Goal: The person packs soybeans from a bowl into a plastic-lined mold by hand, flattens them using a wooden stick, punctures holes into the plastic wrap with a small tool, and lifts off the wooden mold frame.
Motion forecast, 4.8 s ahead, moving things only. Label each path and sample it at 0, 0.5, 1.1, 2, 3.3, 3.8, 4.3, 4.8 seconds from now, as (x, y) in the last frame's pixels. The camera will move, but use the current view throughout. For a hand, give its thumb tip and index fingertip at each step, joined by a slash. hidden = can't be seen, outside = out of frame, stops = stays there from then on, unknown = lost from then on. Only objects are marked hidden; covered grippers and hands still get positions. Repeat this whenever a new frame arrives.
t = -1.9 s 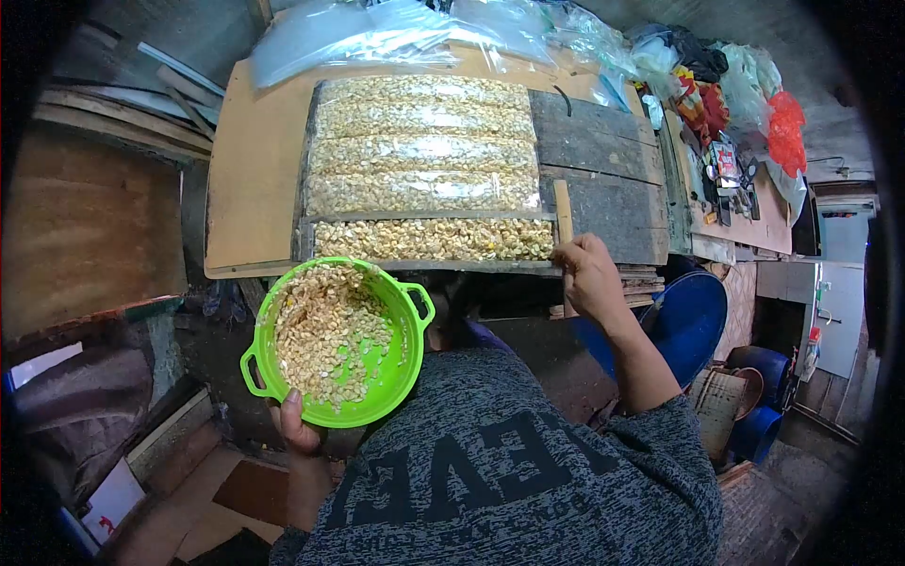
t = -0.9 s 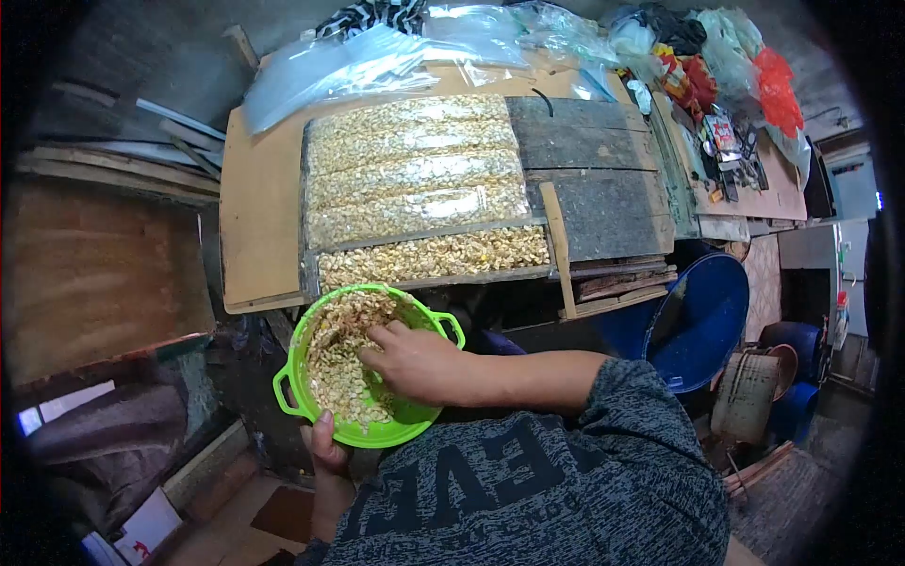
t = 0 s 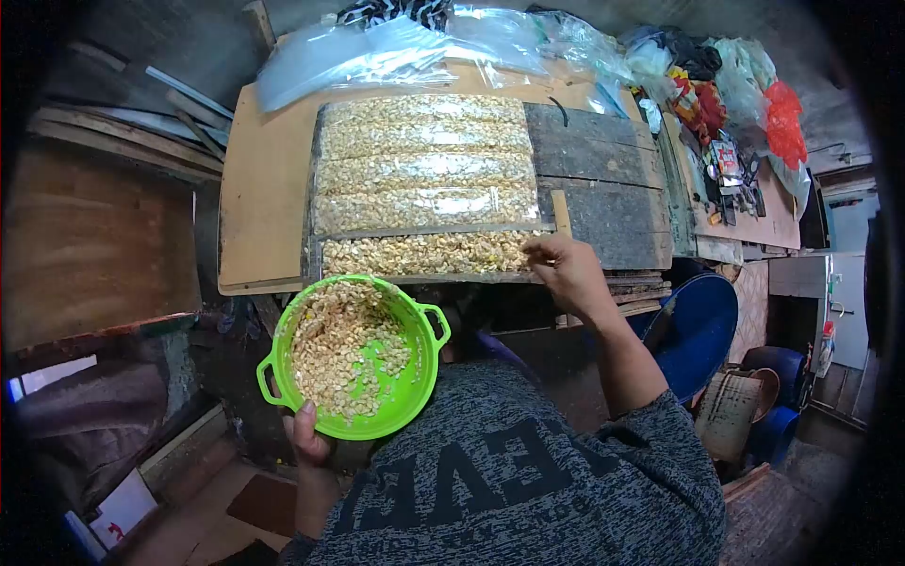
green plastic colander of soybeans: (355, 357) (334, 360) (312, 363) (228, 310) (240, 209) stops
flat wooden stick: (563, 226) (563, 226) (563, 226) (564, 251) (429, 309) (396, 287) (314, 297) (336, 291)
left hand: (300, 403)/(304, 368) (282, 410)/(284, 376) (266, 418)/(266, 385) (209, 364)/(213, 340) (219, 264)/(226, 252) (351, 321)/(337, 277) (352, 346)/(344, 309) (348, 346)/(340, 302)
right hand: (532, 261)/(528, 245) (538, 258)/(535, 246) (511, 262)/(502, 247) (574, 277)/(576, 277) (447, 358)/(452, 347) (423, 343)/(428, 331) (351, 346)/(355, 334) (363, 344)/(370, 334)

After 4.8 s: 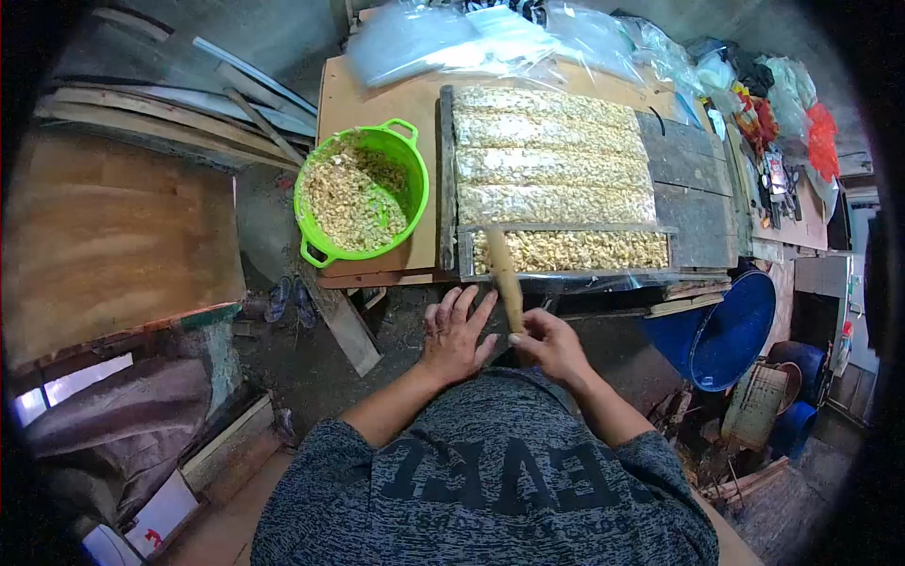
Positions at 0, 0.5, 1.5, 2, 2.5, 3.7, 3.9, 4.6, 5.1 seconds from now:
flat wooden stick: (506, 286) (557, 282) (637, 280) (662, 285) (666, 285) (671, 302) (682, 287) (694, 251) (704, 246)
left hand: (491, 339)/(493, 295) (488, 343)/(488, 299) (533, 336)/(530, 295) (557, 330)/(558, 290) (567, 326)/(568, 285) (577, 324)/(578, 282) (579, 324)/(580, 282) (505, 286)/(503, 272) (490, 300)/(489, 293)
right hand: (511, 336)/(515, 327) (548, 327)/(551, 321) (630, 317)/(632, 312) (654, 317)/(654, 314) (664, 321)/(663, 317) (674, 340)/(671, 333) (680, 322)/(679, 316) (702, 265)/(698, 268) (679, 255)/(680, 248)

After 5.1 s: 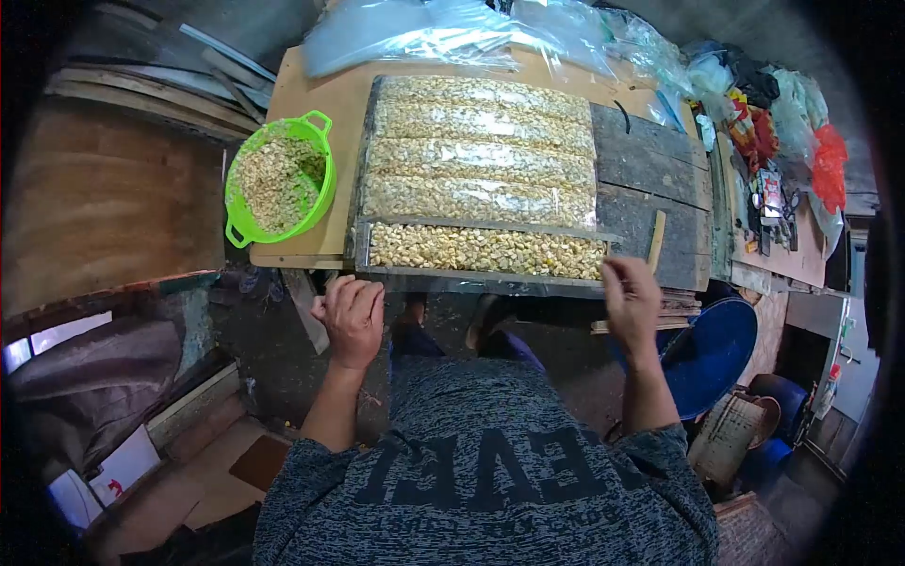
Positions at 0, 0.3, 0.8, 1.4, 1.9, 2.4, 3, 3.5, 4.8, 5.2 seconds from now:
left hand: (381, 293)/(378, 285) (380, 302)/(378, 293) (382, 313)/(379, 304) (390, 315)/(387, 304) stops
right hand: (607, 268)/(609, 260) (554, 270)/(557, 263) (549, 262)/(555, 262) (577, 262)/(578, 262) (597, 259)/(589, 253) (579, 264)/(575, 254) (552, 262)/(554, 258) (601, 336)/(605, 327) (325, 209)/(328, 199) (599, 257)/(600, 250)

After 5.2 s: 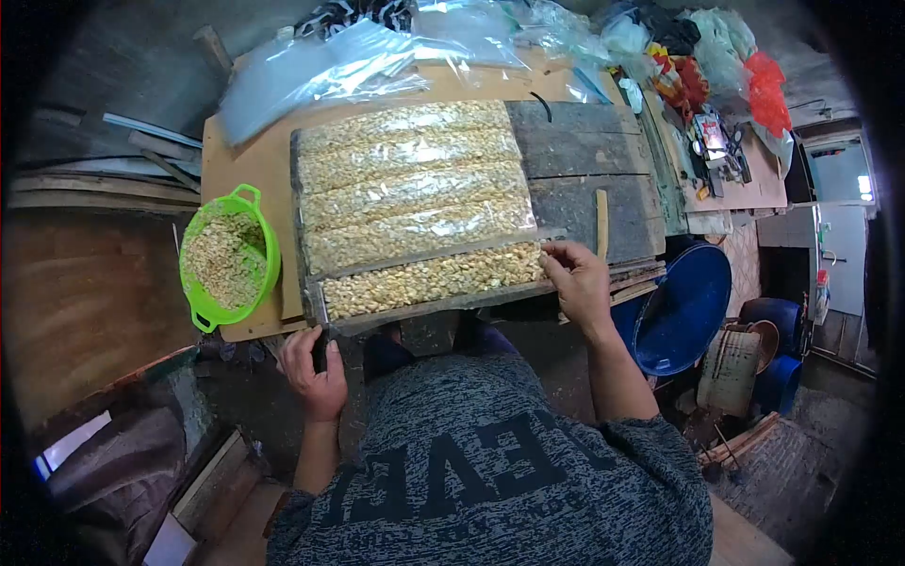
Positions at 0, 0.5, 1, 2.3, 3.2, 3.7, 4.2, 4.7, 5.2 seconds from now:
left hand: (329, 344)/(317, 329) (354, 347)/(334, 327) (367, 349)/(352, 324) (340, 342)/(316, 313) (387, 347)/(357, 311) (344, 334)/(324, 298) (370, 337)/(347, 294) (374, 337)/(346, 293) (357, 328)/(336, 293)
right hand: (545, 257)/(544, 249) (553, 259)/(548, 246) (391, 282)/(381, 270) (402, 331)/(401, 320) (337, 330)/(321, 304) (354, 333)/(343, 296) (556, 281)/(594, 254) (533, 296)/(547, 258) (538, 288)/(560, 248)

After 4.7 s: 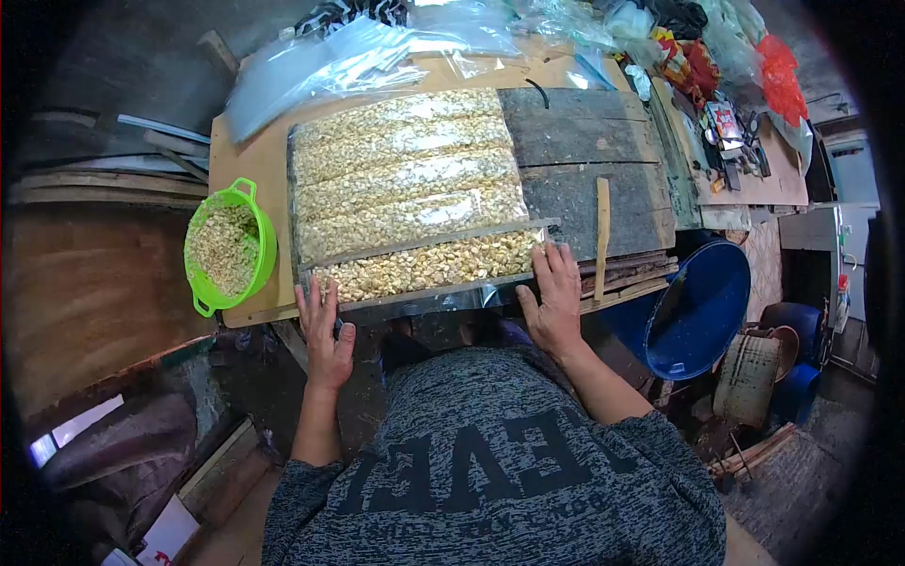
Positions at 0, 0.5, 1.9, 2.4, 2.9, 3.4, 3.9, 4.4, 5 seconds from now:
clear plastic liner sheet: (436, 300) (436, 300) (411, 303) (414, 288) (415, 279) (412, 274) (413, 272) (386, 277) (385, 278)
left hand: (354, 324)/(331, 281) (338, 314)/(320, 280) (331, 335)/(308, 293) (323, 305)/(325, 297) (314, 291)/(314, 288) (317, 285)/(312, 287) (312, 284)/(310, 283) (366, 329)/(336, 294) (358, 332)/(332, 295)
right hand: (523, 288)/(537, 249) (527, 279)/(550, 237) (526, 293)/(526, 253) (546, 272)/(531, 252) (543, 255)/(539, 248) (541, 242)/(542, 231) (469, 309)/(456, 282) (442, 297)/(429, 263) (324, 302)/(312, 272)

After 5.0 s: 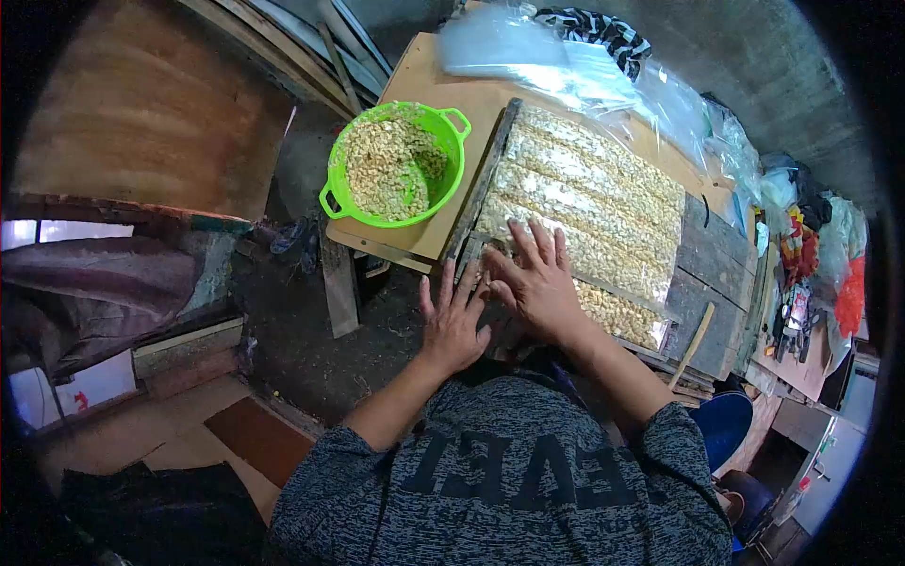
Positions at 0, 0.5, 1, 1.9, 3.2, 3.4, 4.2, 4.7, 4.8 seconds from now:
clear plastic liner sheet: (580, 300) (579, 298) (585, 298) (608, 312) (574, 298) (570, 297) (579, 300) (591, 306) (591, 305)
left hand: (489, 323)/(487, 277) (488, 313)/(485, 261) (530, 300)/(541, 260) (593, 314)/(605, 299) (488, 273)/(498, 267) (484, 274)/(494, 269) (495, 287)/(498, 273) (567, 350)/(594, 320) (565, 355)/(592, 325)
right hand: (494, 283)/(495, 247) (516, 289)/(507, 266) (576, 347)/(577, 324) (659, 333)/(680, 311) (635, 335)/(639, 320) (633, 335)/(636, 321) (622, 337)/(622, 318) (640, 341)/(647, 326) (641, 341)/(648, 327)

